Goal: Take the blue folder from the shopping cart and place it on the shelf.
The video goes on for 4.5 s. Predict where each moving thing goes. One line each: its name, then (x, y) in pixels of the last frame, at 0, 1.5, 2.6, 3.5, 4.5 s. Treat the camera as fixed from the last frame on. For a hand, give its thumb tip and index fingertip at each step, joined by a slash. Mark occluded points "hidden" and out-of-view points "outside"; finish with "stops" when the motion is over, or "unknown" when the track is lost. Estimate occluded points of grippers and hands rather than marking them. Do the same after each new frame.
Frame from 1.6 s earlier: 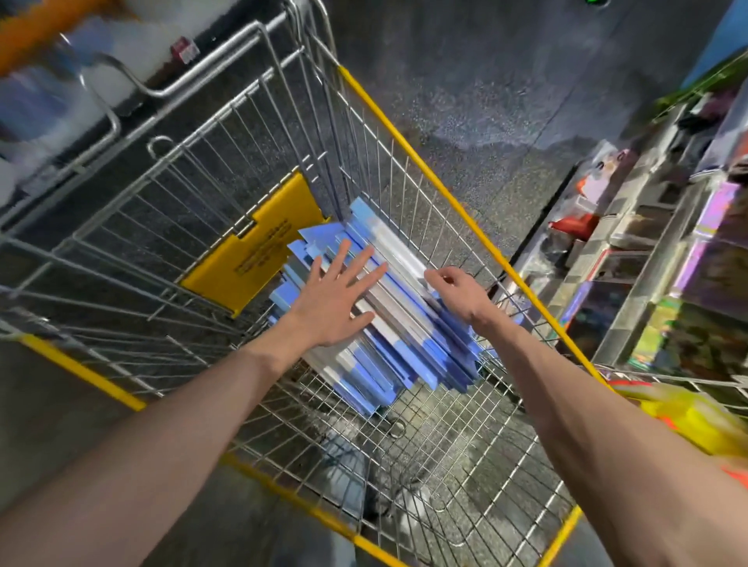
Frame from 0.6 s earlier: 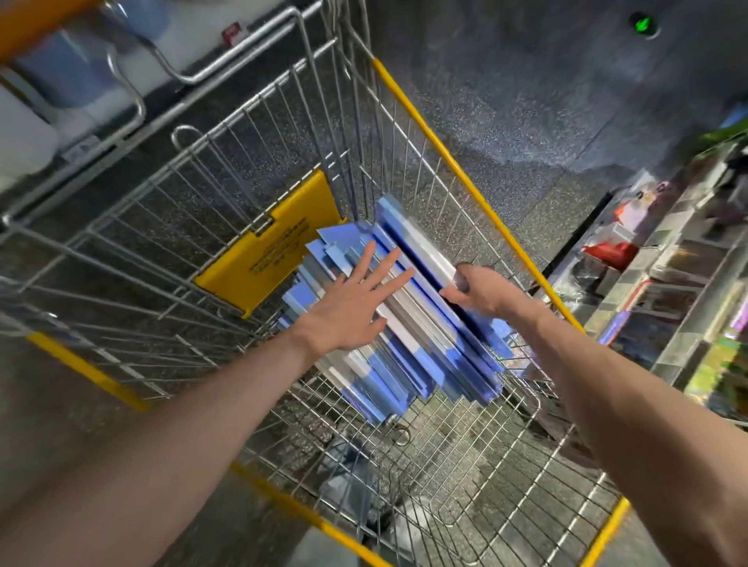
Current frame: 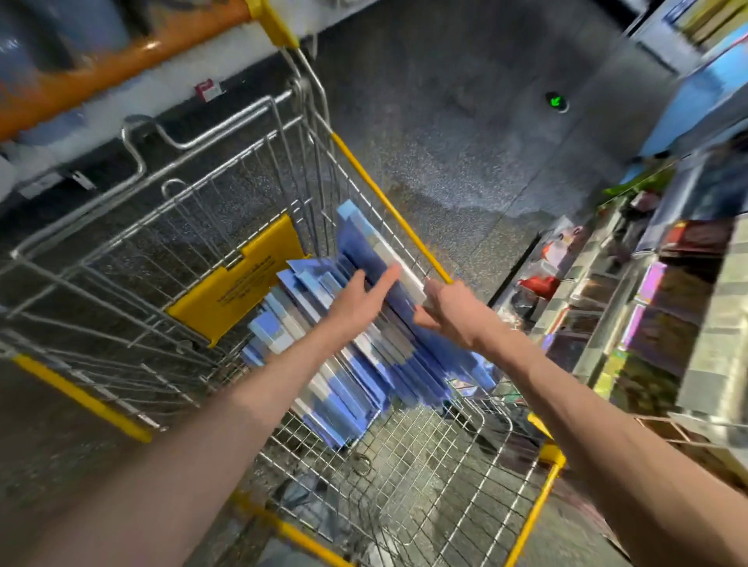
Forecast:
thin blue folder: (407, 306) outside hidden hidden hidden
thick blue folder: (416, 292) outside hidden hidden hidden
right hand: (432, 316)/(438, 310) outside unknown

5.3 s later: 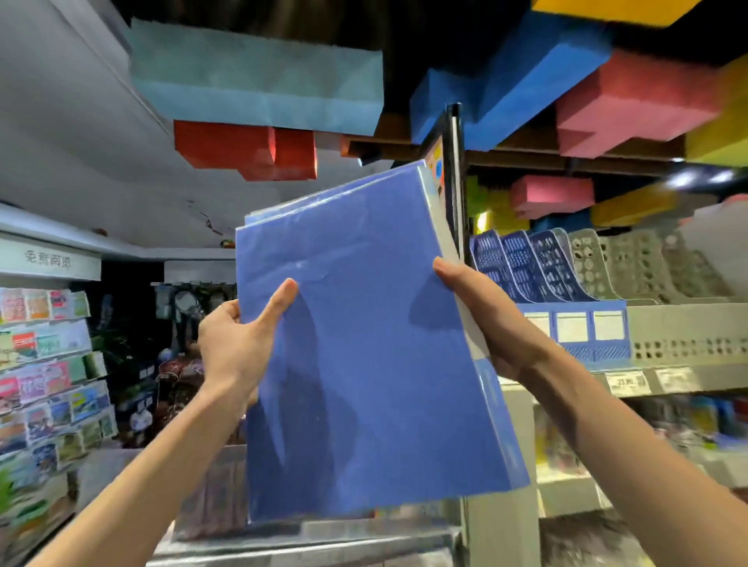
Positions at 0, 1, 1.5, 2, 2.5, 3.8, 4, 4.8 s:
thin blue folder: (368, 351) (606, 275) (635, 238) (621, 209) (580, 217) (574, 233) (571, 244) (574, 254)
thick blue folder: hidden hidden hidden (652, 197) (604, 204) (652, 191) (677, 181) (703, 173)
left hand: (293, 282)/(281, 314) (528, 227)/(483, 218) (575, 229)/(526, 199) (593, 233)/(560, 216) (572, 257)/(557, 233) (542, 293)/(521, 248) (545, 292)/(522, 250) (551, 258)/(532, 231)
right hand: (437, 270)/(408, 272) (662, 210)/(639, 212) (674, 189)/(645, 195) (614, 164)/(611, 171) (570, 172)/(569, 182) (654, 148)/(622, 179) (665, 143)/(671, 175) (690, 134)/(699, 167)

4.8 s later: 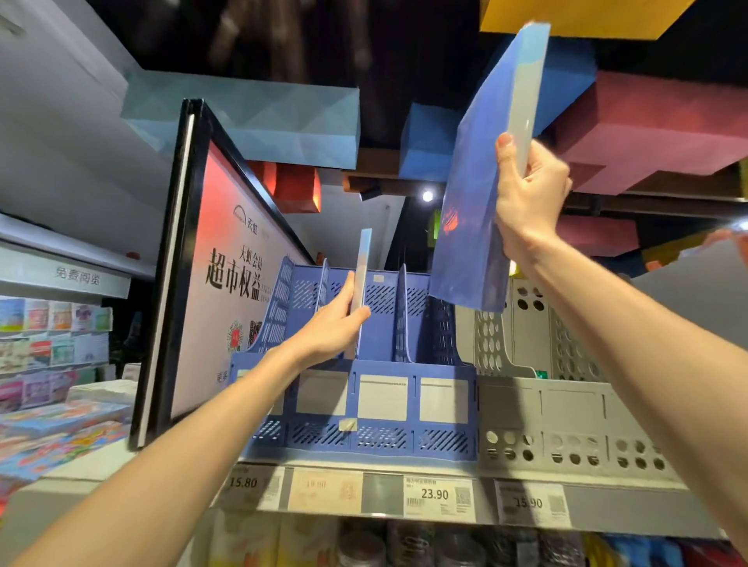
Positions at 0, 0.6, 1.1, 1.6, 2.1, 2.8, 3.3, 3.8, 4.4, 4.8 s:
thin blue folder: (360, 298) (361, 293) (360, 296) (357, 297) (343, 295) (360, 310) hidden hidden hidden hidden
thick blue folder: (489, 181) (440, 261) (413, 285) (412, 302) (405, 300) (457, 323) hidden hidden hidden hidden
left hand: (369, 303)/(359, 266) (367, 285)/(358, 261) (368, 286)/(362, 265) (367, 287)/(361, 267) (360, 287)/(354, 280) (190, 307)/(209, 314) outside unknown
right hand: (504, 131)/(519, 177) (449, 226)/(444, 251) (410, 275)/(415, 276) (408, 312)/(416, 307) (425, 316)/(427, 312) (284, 306)/(277, 304) outside unknown

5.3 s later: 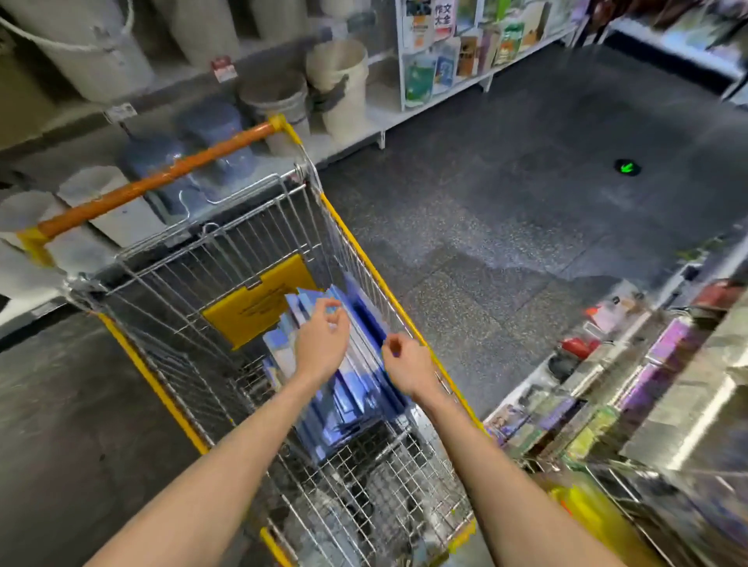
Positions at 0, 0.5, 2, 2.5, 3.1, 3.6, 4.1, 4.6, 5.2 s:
pair of blue folders: (374, 333) (394, 347) (410, 336) (399, 307) (548, 282) (684, 325) outside outside hidden
left hand: (341, 307)/(339, 301) (349, 334)/(349, 303) (365, 282)/(356, 289) (326, 255)/(326, 287) unknown
right hand: (383, 349)/(380, 351) (374, 345)/(387, 334) (360, 350)/(380, 351) (312, 338)/(329, 277) unknown

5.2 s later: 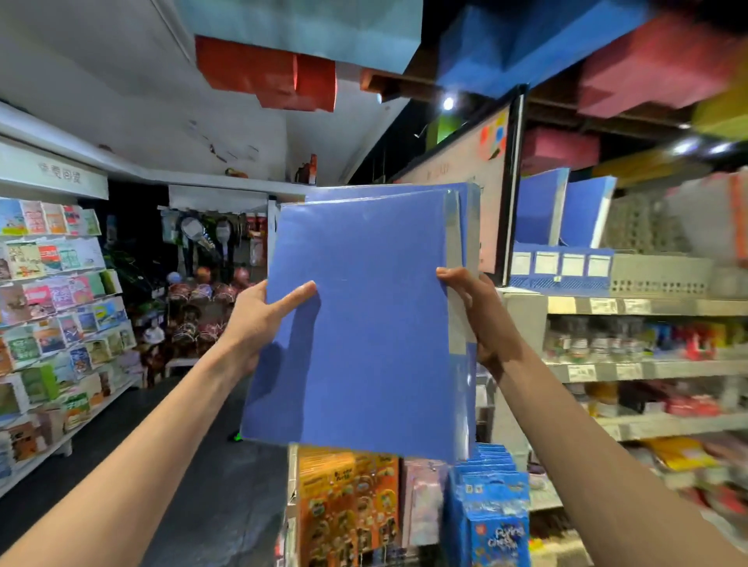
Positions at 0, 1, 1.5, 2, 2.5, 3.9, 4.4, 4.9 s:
thin blue folder: (540, 213) (594, 210) (611, 209) (578, 203) (574, 207) (542, 201) (547, 206) (551, 207)
pair of blue folders: (368, 321) (649, 241) (706, 214) (673, 165) (612, 176) (614, 143) (602, 151) (565, 182)
left hand: (315, 285)/(309, 285) (588, 223)/(578, 220) (614, 232)/(600, 219) (577, 219)/(567, 193) (568, 207)/(552, 183) (530, 207)/(519, 197) (546, 198)/(528, 197) (548, 200)/(536, 179)
right hand: (440, 276)/(425, 267) (713, 209)/(705, 209) outside (703, 137)/(711, 142) (632, 152)/(635, 156) (639, 118)/(641, 117) (630, 123)/(629, 125) (579, 155)/(578, 160)

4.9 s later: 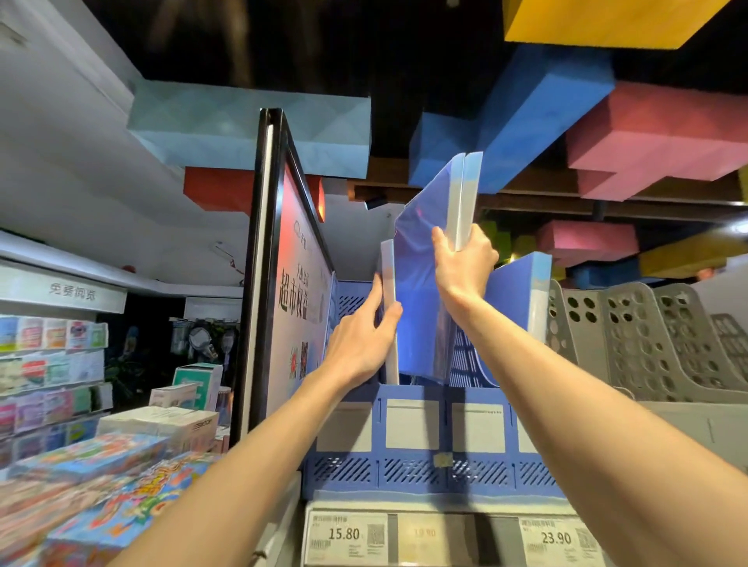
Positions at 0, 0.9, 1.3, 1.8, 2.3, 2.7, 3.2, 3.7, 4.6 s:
thin blue folder: (389, 313) (396, 313) (401, 314) (409, 313) (409, 314) (406, 311) (391, 312) stops
pair of blue folders: (435, 269) (417, 271) (420, 289) (427, 286) (431, 289) (426, 289) (410, 310) stops
left hand: (396, 302)/(380, 268) (438, 348)/(397, 277) (435, 347)/(399, 280) (429, 348)/(406, 277) (432, 366)/(410, 281) (426, 377)/(416, 282) (408, 353)/(389, 281) (389, 334)/(389, 312) outside
right hand: (440, 224)/(452, 233) (413, 232)/(411, 262) (420, 275)/(406, 293) (427, 275)/(410, 276) (429, 324)/(422, 292) (423, 329)/(419, 284) (415, 313)/(406, 290) (429, 304)/(430, 317) outside

